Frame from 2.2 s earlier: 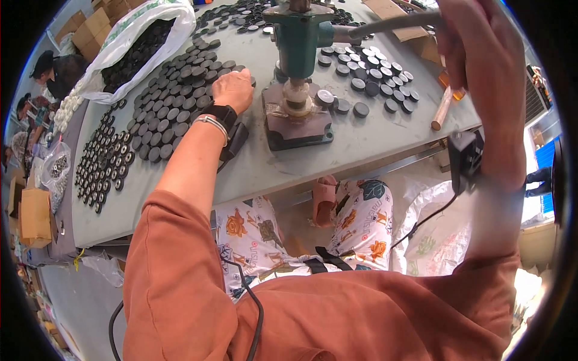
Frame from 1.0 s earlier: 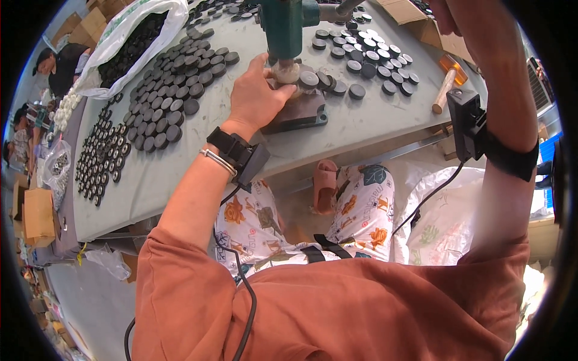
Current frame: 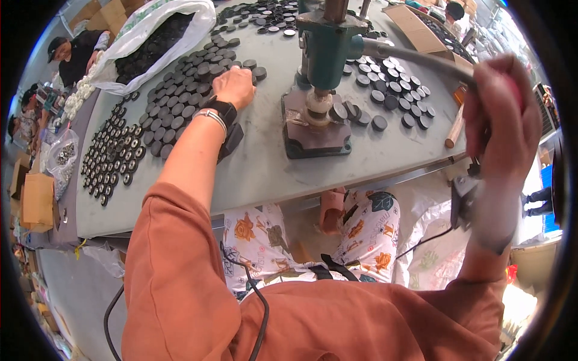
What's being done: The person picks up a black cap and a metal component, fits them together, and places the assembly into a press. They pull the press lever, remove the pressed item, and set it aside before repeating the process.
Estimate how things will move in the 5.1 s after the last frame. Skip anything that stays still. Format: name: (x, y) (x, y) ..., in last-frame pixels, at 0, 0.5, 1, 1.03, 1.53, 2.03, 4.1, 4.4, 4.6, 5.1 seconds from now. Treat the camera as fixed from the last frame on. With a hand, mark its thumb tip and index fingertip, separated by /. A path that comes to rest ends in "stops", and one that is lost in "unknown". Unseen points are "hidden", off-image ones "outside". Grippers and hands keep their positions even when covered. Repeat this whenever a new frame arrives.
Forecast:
metal press lever with red ball knob: (433, 62) (443, 52) (440, 56) (441, 58) (399, 108) (435, 50) hidden (429, 51) (421, 49) (442, 57)
round black cap: (250, 79) (289, 102) (320, 114) (321, 115) (317, 115) (317, 115) hidden hidden hidden hidden
round black cap: (216, 119) (216, 119) (216, 119) (216, 119) (216, 119) (224, 115) (348, 115) stops
round black cap: hidden (195, 144) (195, 144) (195, 144) (195, 144) (195, 144) (195, 144) (203, 142) (217, 142) (306, 119)
left hand: (255, 89)/(245, 80) (282, 108)/(274, 87) (313, 114)/(304, 90) (314, 114)/(304, 90) (276, 113)/(264, 90) (228, 121)/(218, 113) (166, 141)/(153, 131) (210, 151)/(201, 136) (220, 151)/(212, 137) (302, 126)/(292, 113)
right hand: (481, 68)/(474, 78) (473, 27)/(473, 55) (470, 28)/(469, 56) (471, 39)/(468, 66) (394, 171)/(415, 157) (471, 20)/(477, 53) unknown

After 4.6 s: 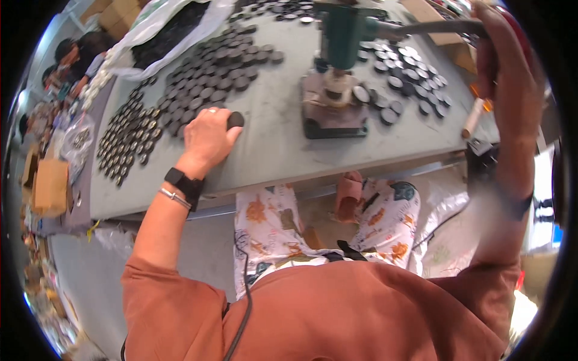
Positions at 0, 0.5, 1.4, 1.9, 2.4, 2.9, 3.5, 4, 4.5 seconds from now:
metal press lever with red ball knob: (438, 27) (443, 23) (442, 45) (430, 82) (450, 51) (442, 33) (418, 25) (429, 76) (428, 36)
round black cap: (235, 120) (326, 97) (337, 93) (342, 92) (342, 92) (342, 92) hidden hidden hidden
round black cap: hidden hidden hidden hidden (236, 103) (240, 105) (330, 92) (333, 95) (339, 88)
left hand: (238, 130)/(230, 117) (322, 106)/(311, 94) (337, 102)/(321, 90) (226, 114)/(211, 106) (240, 110)/(232, 96) (240, 113)/(244, 96) (337, 98)/(321, 68) (336, 99)/(312, 65) (342, 140)/(331, 110)
right hand: (488, 19)/(475, 14) (484, 6)/(494, 46) (478, 55)/(475, 51) (432, 152)/(451, 134) (489, 69)/(486, 59) (480, 35)/(487, 47) outside/(481, 27) (442, 126)/(462, 121) (472, 58)/(480, 52)

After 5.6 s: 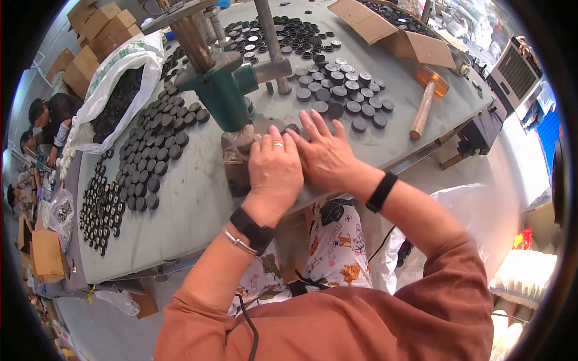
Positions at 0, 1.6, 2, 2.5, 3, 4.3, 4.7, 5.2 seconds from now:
round black cap with seam: hidden (307, 203) (303, 209) (301, 213) (302, 216) (295, 226) (296, 228) (298, 236)
left hand: (286, 153)/(284, 129) (289, 201)/(308, 204) (282, 206)/(307, 206) (282, 208)/(301, 214) (285, 211)/(299, 221) (298, 237)/(291, 213) (299, 242)/(292, 220) (299, 248)/(298, 226)
right hand: (300, 157)/(294, 126) (319, 216)/(320, 201) (314, 222)/(311, 209) (314, 223)/(316, 207) (309, 228)/(311, 217) (305, 228)/(304, 219) (304, 230)/(299, 224) (302, 237)/(300, 230)

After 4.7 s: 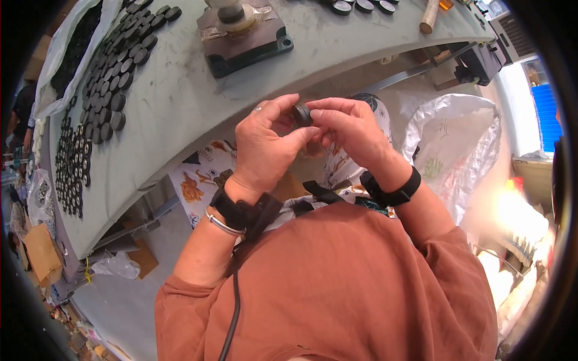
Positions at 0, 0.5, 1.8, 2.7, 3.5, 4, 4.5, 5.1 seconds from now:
round black cap with seam: (302, 115) (306, 125) (303, 129) (292, 129) (290, 117) (295, 122) (291, 126) (285, 121)
left hand: (309, 131)/(298, 103) (310, 138)/(307, 109) (303, 141)/(299, 116) (299, 138)/(291, 123) (263, 106)/(297, 121) (285, 128)/(294, 111) (282, 135)/(289, 121) (276, 123)/(281, 116)
right hand: (315, 112)/(305, 109) (314, 123)/(307, 117) (312, 127)/(304, 118) (311, 130)/(300, 119) (303, 133)/(300, 112) (304, 127)/(302, 113) (301, 133)/(297, 120) (292, 129)/(291, 121)

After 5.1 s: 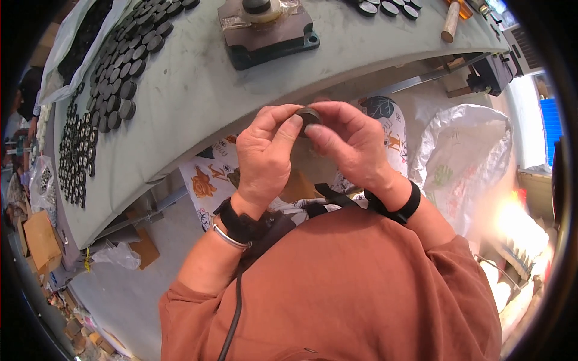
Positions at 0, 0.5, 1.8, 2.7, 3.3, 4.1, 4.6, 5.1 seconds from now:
round black cap with seam: (307, 120) (310, 130) (314, 146) (311, 135) (326, 112) (351, 71) (341, 21) (334, 22)
left hand: (297, 122)/(303, 115) (303, 132)/(306, 122) (304, 139)/(307, 133) (282, 118)/(289, 132) (303, 153)/(303, 146) unknown
right hand: (314, 129)/(313, 121) (312, 146)/(318, 137) (316, 125)/(305, 142) (319, 120)/(305, 132) (300, 138)/(300, 140) (360, 70)/(354, 72) (332, 27)/(343, 16) (327, 28)/(334, 15)

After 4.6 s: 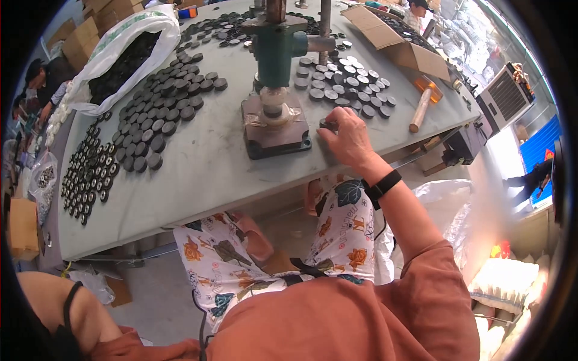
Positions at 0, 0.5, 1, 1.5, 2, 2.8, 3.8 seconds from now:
round black cap with seam: (329, 125) (323, 126) (319, 116) (279, 170) (263, 177) (399, 85) hidden
right hand: (321, 131)/(331, 121) (317, 131)/(324, 121) (318, 124)/(319, 105) (283, 183)/(274, 159) (263, 190)/(259, 169) (401, 82)/(399, 86) (391, 61)/(390, 62)

